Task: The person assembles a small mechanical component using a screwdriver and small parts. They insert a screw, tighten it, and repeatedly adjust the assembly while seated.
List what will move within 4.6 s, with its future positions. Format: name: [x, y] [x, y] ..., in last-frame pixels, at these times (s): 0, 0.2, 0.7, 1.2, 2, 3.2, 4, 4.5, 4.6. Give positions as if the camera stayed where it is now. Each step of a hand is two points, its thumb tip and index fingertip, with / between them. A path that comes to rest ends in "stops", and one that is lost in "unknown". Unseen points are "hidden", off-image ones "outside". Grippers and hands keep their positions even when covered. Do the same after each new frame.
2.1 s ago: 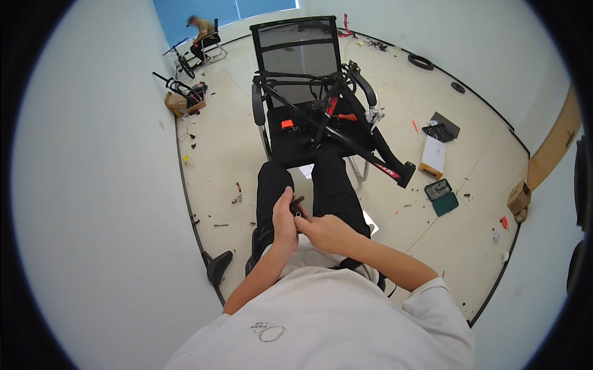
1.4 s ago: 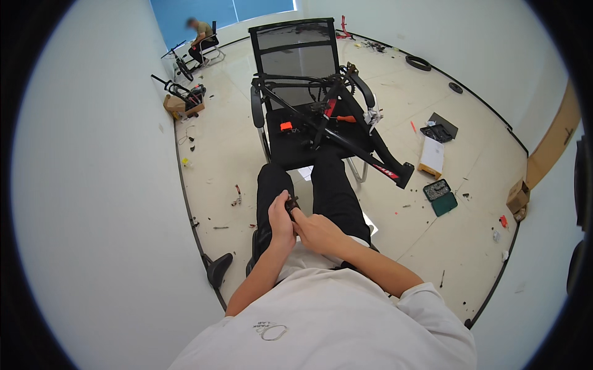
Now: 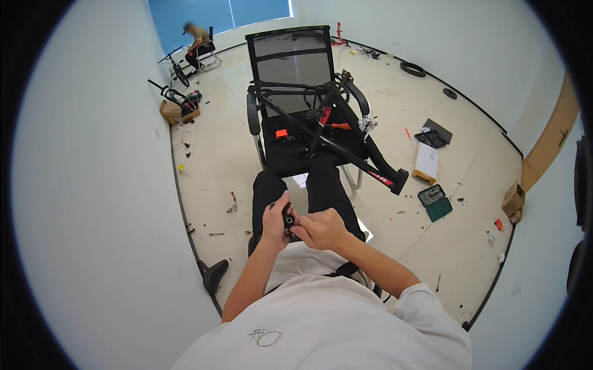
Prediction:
black bicycle brake caliper: [288, 220] [294, 242] [274, 216] [312, 232] [290, 222] [281, 217] [302, 226] [277, 218] [286, 223]
dark L-shaped hex key: hidden hidden [292, 218] [323, 208] [307, 206] [295, 218] [316, 196] [312, 231] [316, 222]
left hand: [285, 191]/[286, 210] [299, 198]/[304, 212] [271, 189]/[283, 194] [309, 203]/[321, 218] [288, 194]/[299, 206] [278, 194]/[287, 200] [307, 207]/[309, 215] [279, 192]/[287, 200] [288, 197]/[296, 207]
right hand: [293, 229]/[302, 225] [290, 232]/[301, 225] [298, 224]/[309, 224] [314, 190]/[317, 197] [311, 175]/[308, 187] [320, 218]/[310, 227] [309, 201]/[308, 214] [295, 224]/[295, 230] [303, 209]/[300, 221]

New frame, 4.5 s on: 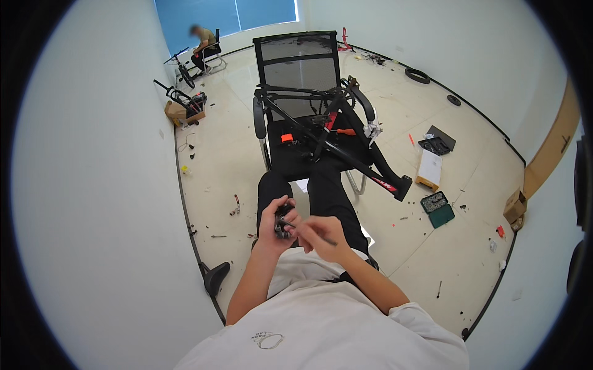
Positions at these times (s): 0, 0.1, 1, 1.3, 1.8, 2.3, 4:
black bicycle brake caliper: [282, 222] [291, 227] [307, 231] [289, 220] [291, 225] [302, 233] [294, 216]
dark L-shaped hex key: [317, 236] [321, 227] [313, 198] [306, 237] [322, 216] [294, 212] hidden
left hand: [285, 197]/[292, 204] [294, 202]/[301, 211] [301, 201]/[312, 216] [277, 194]/[291, 205] [286, 195]/[301, 208] [294, 197]/[300, 209] [315, 223]/[294, 190]
right hand: [300, 228]/[300, 234] [309, 213]/[305, 226] [308, 213]/[315, 218] [297, 239]/[297, 231] [309, 214]/[305, 217] [302, 230]/[302, 225] [319, 199]/[307, 203]

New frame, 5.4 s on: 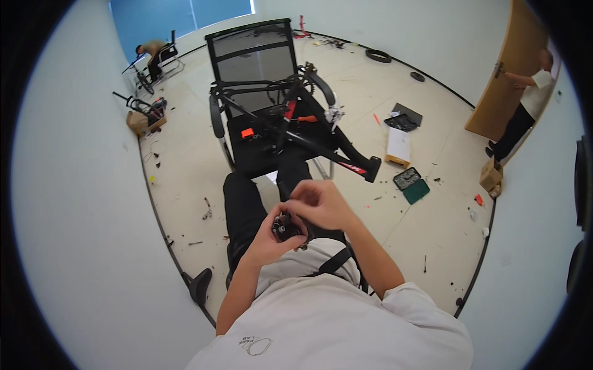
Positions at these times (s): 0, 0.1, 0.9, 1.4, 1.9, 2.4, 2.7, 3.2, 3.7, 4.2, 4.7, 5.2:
black bicycle brake caliper: [286, 228] [276, 227] [286, 223] [258, 208] [266, 213] [287, 222] [256, 213] [265, 212] [269, 224] [264, 211] [271, 211] [287, 230]
dark L-shaped hex key: hidden [301, 206] [291, 198] [284, 193] [301, 193] [294, 194] [290, 195] [298, 192] [293, 213] hidden hidden hidden
left hand: [304, 239]/[296, 215] [291, 232]/[278, 210] [304, 231]/[295, 210] [264, 201]/[252, 194] [278, 213]/[265, 198] [302, 228]/[296, 208] [262, 207]/[258, 195] [266, 205]/[264, 194] [265, 205]/[274, 216] [257, 191]/[260, 201] [279, 200]/[284, 205] [280, 205]/[285, 215]
right hand: [290, 203]/[294, 203] [300, 195]/[312, 198] [290, 207]/[295, 203] [303, 189]/[294, 195] [305, 179]/[307, 186] [270, 203]/[281, 202] [303, 181]/[301, 189] [306, 187]/[299, 187] [282, 173]/[290, 184] [263, 237]/[267, 236] [260, 200]/[268, 207] [275, 189]/[269, 193]

